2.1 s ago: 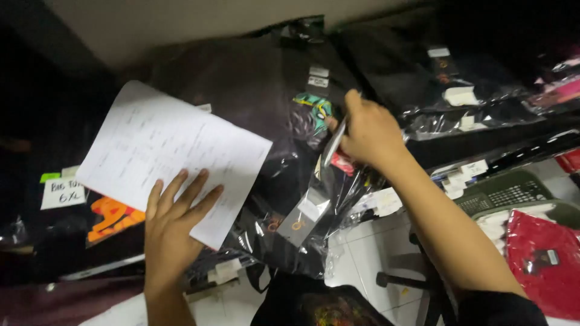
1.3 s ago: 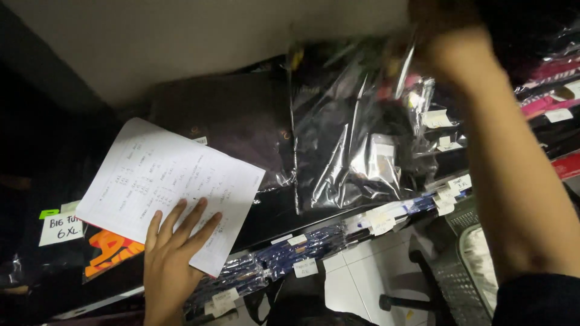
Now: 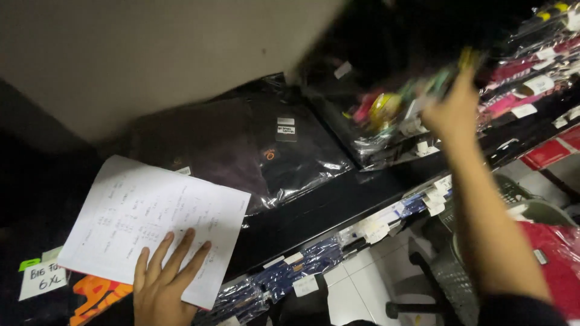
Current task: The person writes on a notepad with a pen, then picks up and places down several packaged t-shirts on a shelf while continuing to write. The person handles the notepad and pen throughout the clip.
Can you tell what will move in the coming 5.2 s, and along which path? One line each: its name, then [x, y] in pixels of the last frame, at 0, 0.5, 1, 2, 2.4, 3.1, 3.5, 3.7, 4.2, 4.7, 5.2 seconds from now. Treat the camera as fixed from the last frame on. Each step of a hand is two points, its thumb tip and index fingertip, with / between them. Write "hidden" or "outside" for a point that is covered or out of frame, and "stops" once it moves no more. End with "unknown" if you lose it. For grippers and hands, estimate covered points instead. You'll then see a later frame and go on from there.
white notepad: [154, 228] [155, 227] [155, 227] [156, 231] [197, 226] [271, 201] [272, 197] stops
silver pen: hidden [417, 120] [417, 155] [449, 205] [459, 229] [374, 198] [373, 190] [368, 190] [363, 195] [365, 194] [370, 191]
bagged black t-shirt with teal, pink and yellow print: [390, 86] [383, 100] [385, 107] stops
left hand: [198, 290]/[208, 244] [197, 285]/[208, 243] [201, 287]/[206, 244] [189, 298]/[208, 245] [232, 271]/[245, 243] [295, 253]/[317, 225] [296, 247]/[320, 222] [296, 246]/[320, 222] [297, 246]/[319, 222] [298, 247]/[319, 222] [293, 250]/[322, 226]
right hand: [417, 86]/[468, 65] [398, 110]/[406, 105] [406, 134]/[430, 130] [447, 162]/[449, 171] [439, 187]/[439, 181] [334, 207]/[334, 201] [330, 211]/[337, 210] [326, 209]/[337, 208] [323, 214]/[340, 215] [325, 212]/[339, 213] [329, 207]/[348, 211]

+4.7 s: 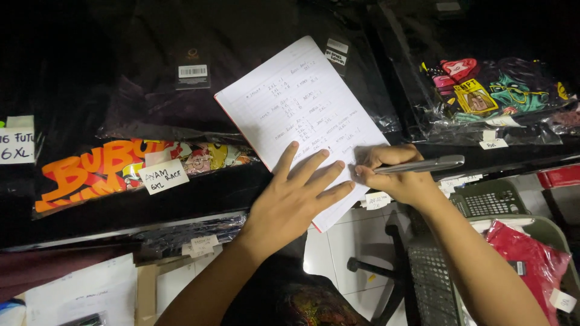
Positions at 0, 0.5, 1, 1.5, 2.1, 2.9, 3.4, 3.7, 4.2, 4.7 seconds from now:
silver pen: [415, 166] [424, 165] stops
right hand: [357, 171]/[374, 177] [364, 167]/[386, 178] [364, 169]/[383, 177] [368, 166]/[388, 175] [365, 168]/[381, 178] [365, 166]/[382, 177] [371, 166]/[391, 173] [367, 167]/[383, 175] stops

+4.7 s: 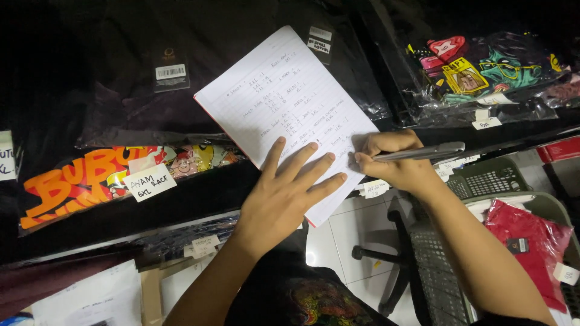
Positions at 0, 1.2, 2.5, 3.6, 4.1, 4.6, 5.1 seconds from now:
white notepad: [287, 124] [288, 123] [288, 126] [290, 128] [294, 126] [301, 126] [299, 128]
silver pen: [413, 153] [415, 152] [418, 143] [422, 139] [444, 178] [480, 166] [478, 170]
left hand: [296, 191]/[343, 177] [300, 192]/[346, 177] [303, 192]/[350, 181] [299, 189]/[350, 175] [298, 189]/[354, 173] [302, 194]/[359, 173] [302, 214]/[363, 177]
right hand: [358, 157]/[376, 166] [359, 153]/[377, 162] [362, 149]/[379, 158] [369, 147]/[387, 157] [410, 154]/[386, 136] [479, 128]/[497, 107] [488, 132]/[496, 112]

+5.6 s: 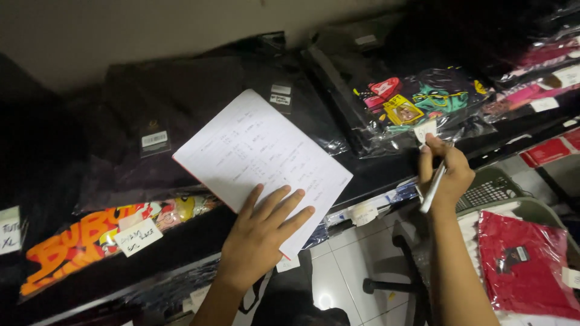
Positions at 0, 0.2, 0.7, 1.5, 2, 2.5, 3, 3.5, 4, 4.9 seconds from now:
white notepad: [263, 172] [261, 171] [262, 176] [263, 174] [265, 174] [266, 180] [250, 183] [248, 180] [242, 177] [242, 176]
silver pen: [435, 183] [425, 159] [414, 242] hidden hidden [450, 161] [361, 203] [361, 193] [357, 191] [354, 191]
bagged black t-shirt with teal, pink and yellow print: [399, 86] [396, 83] [394, 134] [392, 136] [406, 82] [395, 100] stops
left hand: [275, 244]/[311, 209] [273, 235]/[311, 210] [278, 240]/[314, 213] [280, 244]/[315, 211] [282, 253]/[314, 211] [274, 244]/[309, 218] [242, 242]/[284, 224] [257, 247]/[291, 218] [254, 233]/[286, 220] [254, 237]/[288, 220]
right hand: [430, 147]/[428, 146] [430, 128]/[442, 110] [409, 207]/[408, 211] [462, 180]/[458, 191] [467, 83]/[487, 80] [447, 137]/[479, 148] [323, 197]/[322, 201] [322, 198]/[321, 200] [312, 199]/[329, 207] [309, 200]/[328, 206]

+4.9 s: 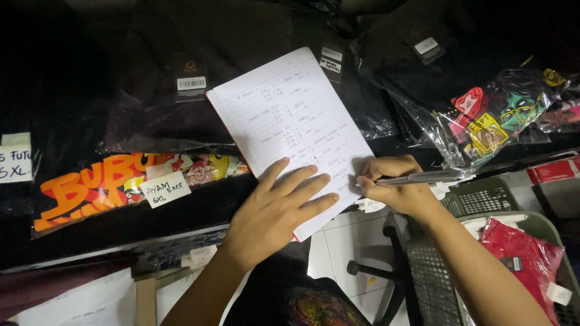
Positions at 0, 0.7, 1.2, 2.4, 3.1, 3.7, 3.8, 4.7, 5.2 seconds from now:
white notepad: [292, 142] [291, 142] [290, 141] [293, 138] [292, 139] [292, 138] [293, 138] [298, 143] [305, 156]
silver pen: [413, 179] [421, 177] [420, 175] [428, 178] [421, 175] [421, 178] [422, 179] [411, 184] [423, 184]
left hand: [294, 210]/[337, 198] [294, 207]/[338, 198] [297, 206]/[337, 197] [299, 202]/[340, 197] [295, 205]/[339, 197] [298, 202]/[339, 196] [297, 201]/[339, 195] [318, 227]/[301, 214] [253, 176]/[251, 167]
right hand: [358, 180]/[380, 190] [362, 177]/[380, 190] [362, 178]/[379, 188] [370, 173]/[390, 186] [368, 175]/[388, 185] [369, 176]/[390, 186] [369, 176]/[390, 188] [361, 165]/[381, 155] [364, 172]/[383, 163]

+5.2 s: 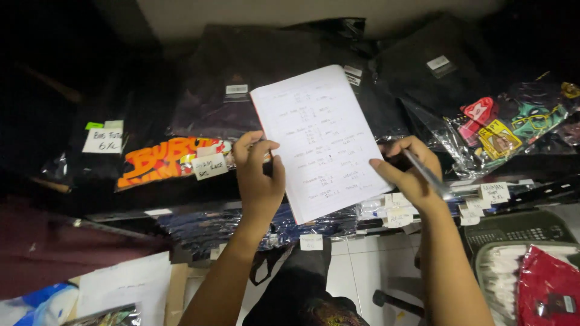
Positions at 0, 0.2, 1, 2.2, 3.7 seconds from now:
white notepad: [320, 143] [323, 150] [283, 140] [278, 211] [327, 185]
silver pen: [424, 172] [418, 173] [375, 202] [344, 201] [369, 175]
bagged plain dark brown t-shirt: [245, 80] [245, 80] [245, 80] [245, 80] [276, 68]
bagged plain black t-shirt with orange logo: [358, 83] [358, 83] [358, 83] [358, 83] [351, 94]
left hand: [276, 156]/[275, 149] [277, 158]/[276, 151] [294, 200]/[295, 161] [250, 220]/[243, 217] [323, 185]/[323, 171]
right hand: [371, 161]/[388, 154] [374, 160]/[385, 157] [348, 191]/[361, 185] [306, 196]/[334, 181] [345, 170]/[341, 165]

